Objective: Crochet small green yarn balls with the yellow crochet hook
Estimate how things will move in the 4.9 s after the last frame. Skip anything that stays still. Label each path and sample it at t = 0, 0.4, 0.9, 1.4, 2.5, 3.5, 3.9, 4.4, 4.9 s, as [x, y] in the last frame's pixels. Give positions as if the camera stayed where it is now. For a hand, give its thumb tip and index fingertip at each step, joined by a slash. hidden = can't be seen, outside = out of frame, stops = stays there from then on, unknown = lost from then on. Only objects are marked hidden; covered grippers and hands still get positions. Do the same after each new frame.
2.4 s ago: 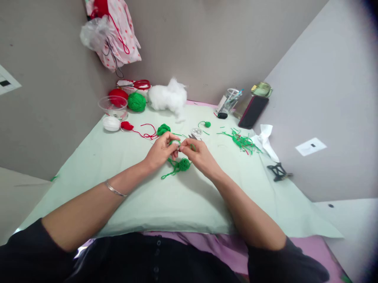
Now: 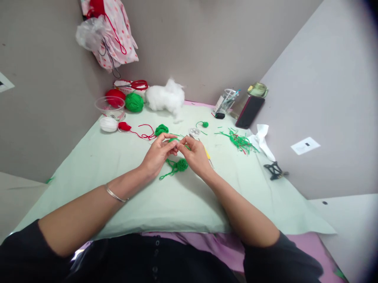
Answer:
yellow crochet hook: [208, 156] [208, 156] [207, 153] [206, 152] [197, 159] [196, 158] [196, 157] [194, 154] [174, 148]
orange thread snips: [191, 138] [191, 138] [198, 145] [193, 140] stops
left hand: [179, 141]/[176, 139] [174, 137]/[165, 134] [175, 138]/[173, 133] [176, 143]/[172, 137] [178, 143]/[176, 137] unknown
right hand: [177, 144]/[180, 150] [173, 148]/[169, 149] [202, 147]/[201, 148] [204, 149]/[201, 147] [182, 147]/[176, 152] [175, 147]/[167, 150] [178, 146]/[175, 148] [178, 144]/[175, 147] [171, 150]/[168, 151]

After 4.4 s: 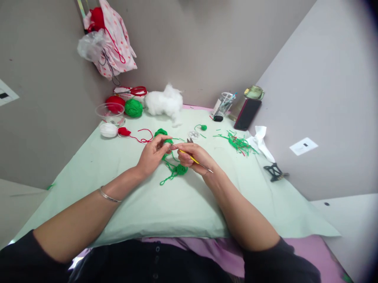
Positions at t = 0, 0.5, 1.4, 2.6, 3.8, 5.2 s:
yellow crochet hook: [191, 158] [172, 153] [185, 145] [190, 161] [185, 166] [213, 155]
right hand: [176, 148]/[174, 151] [170, 154]/[167, 155] [172, 146]/[180, 148] [175, 148]/[173, 155] [167, 157]/[164, 166] [176, 140]/[180, 146]

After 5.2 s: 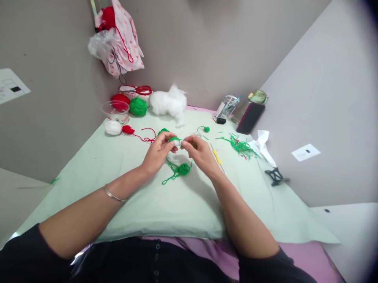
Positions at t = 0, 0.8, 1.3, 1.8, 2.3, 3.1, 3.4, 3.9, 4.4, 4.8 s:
small green crocheted ball: [175, 141] [172, 147] [176, 146] [174, 150] [175, 147] [175, 144] [171, 144] [174, 141] [171, 141] [170, 143]
yellow crochet hook: [217, 157] [217, 157] [217, 157] [217, 157] [217, 157] [217, 157] [217, 157] [206, 159] [194, 161] [189, 161]
left hand: [177, 142]/[177, 139] [177, 148]/[170, 144] [182, 146]/[174, 144] [175, 149]/[168, 147] [179, 147]/[171, 144] [179, 145]/[174, 142] stops
right hand: [181, 141]/[185, 147] [176, 152]/[173, 159] [179, 147]/[183, 156] [173, 154]/[175, 159] [178, 149]/[177, 157] [177, 148]/[175, 155] [173, 152]/[170, 156] [215, 153]/[211, 148] [187, 146]/[183, 154] [178, 150]/[172, 156]

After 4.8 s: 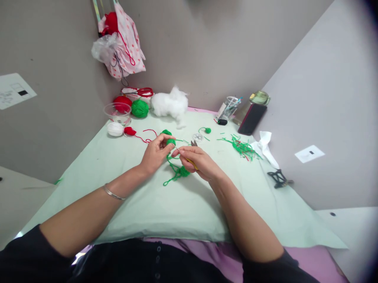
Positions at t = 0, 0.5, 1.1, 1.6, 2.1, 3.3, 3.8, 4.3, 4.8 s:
small green crocheted ball: [171, 144] [172, 144] [170, 140] [171, 141] [172, 142] [174, 145] [167, 137] [169, 139] [171, 140]
yellow crochet hook: [190, 162] [187, 162] [191, 160] [190, 162] [195, 162] [177, 152] [185, 174] [191, 161] [192, 160]
left hand: [175, 145]/[176, 141] [176, 144]/[177, 142] [173, 143]/[170, 137] [174, 144]/[173, 139] [174, 144]/[176, 140] [176, 145]/[175, 144] [170, 138]/[171, 133] [173, 140]/[171, 135] [176, 141]/[173, 137]
right hand: [179, 151]/[173, 157] [178, 150]/[175, 156] [176, 150]/[172, 155] [178, 150]/[173, 155] [179, 148]/[176, 153] [175, 154]/[173, 159] [170, 160]/[165, 167] [178, 147]/[174, 152] [179, 146]/[177, 151]

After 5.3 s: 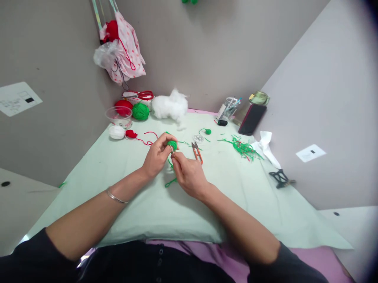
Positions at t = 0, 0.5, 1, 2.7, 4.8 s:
small green crocheted ball: [172, 145] [169, 141] [166, 136] [153, 132] [160, 135]
yellow crochet hook: [175, 156] [190, 162] hidden [219, 163] [219, 163]
loose green yarn bundle: [183, 174] [183, 174] [183, 174] [177, 173] [158, 181]
left hand: [175, 145]/[176, 143] [172, 142]/[171, 138] [167, 136]/[166, 132] [160, 132]/[154, 128] [164, 132]/[163, 133]
right hand: [172, 160]/[170, 164] [176, 155]/[171, 162] [202, 148]/[200, 145] [168, 166]/[166, 169] unknown

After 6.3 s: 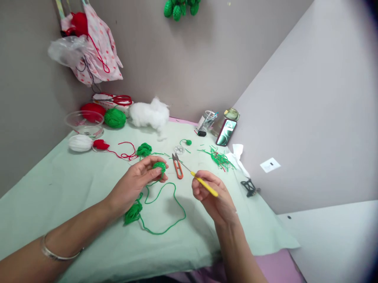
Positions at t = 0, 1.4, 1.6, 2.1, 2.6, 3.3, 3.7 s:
small green crocheted ball: [159, 167] [164, 203] [164, 202] [163, 203] [180, 239] [175, 227] [169, 216]
yellow crochet hook: [205, 185] [201, 197] [203, 199] [209, 203] [198, 196] [194, 196] [215, 206]
left hand: [166, 166]/[166, 163] [171, 199]/[171, 202] [170, 198]/[169, 198] [170, 199]/[169, 198] [184, 231]/[189, 238] [181, 221]/[184, 227] [176, 211]/[175, 212]
right hand: [200, 180]/[195, 176] [204, 197]/[193, 195] [205, 199]/[194, 197] [204, 202]/[194, 194] [198, 200]/[191, 185] [190, 199]/[184, 204] [208, 209]/[196, 209]

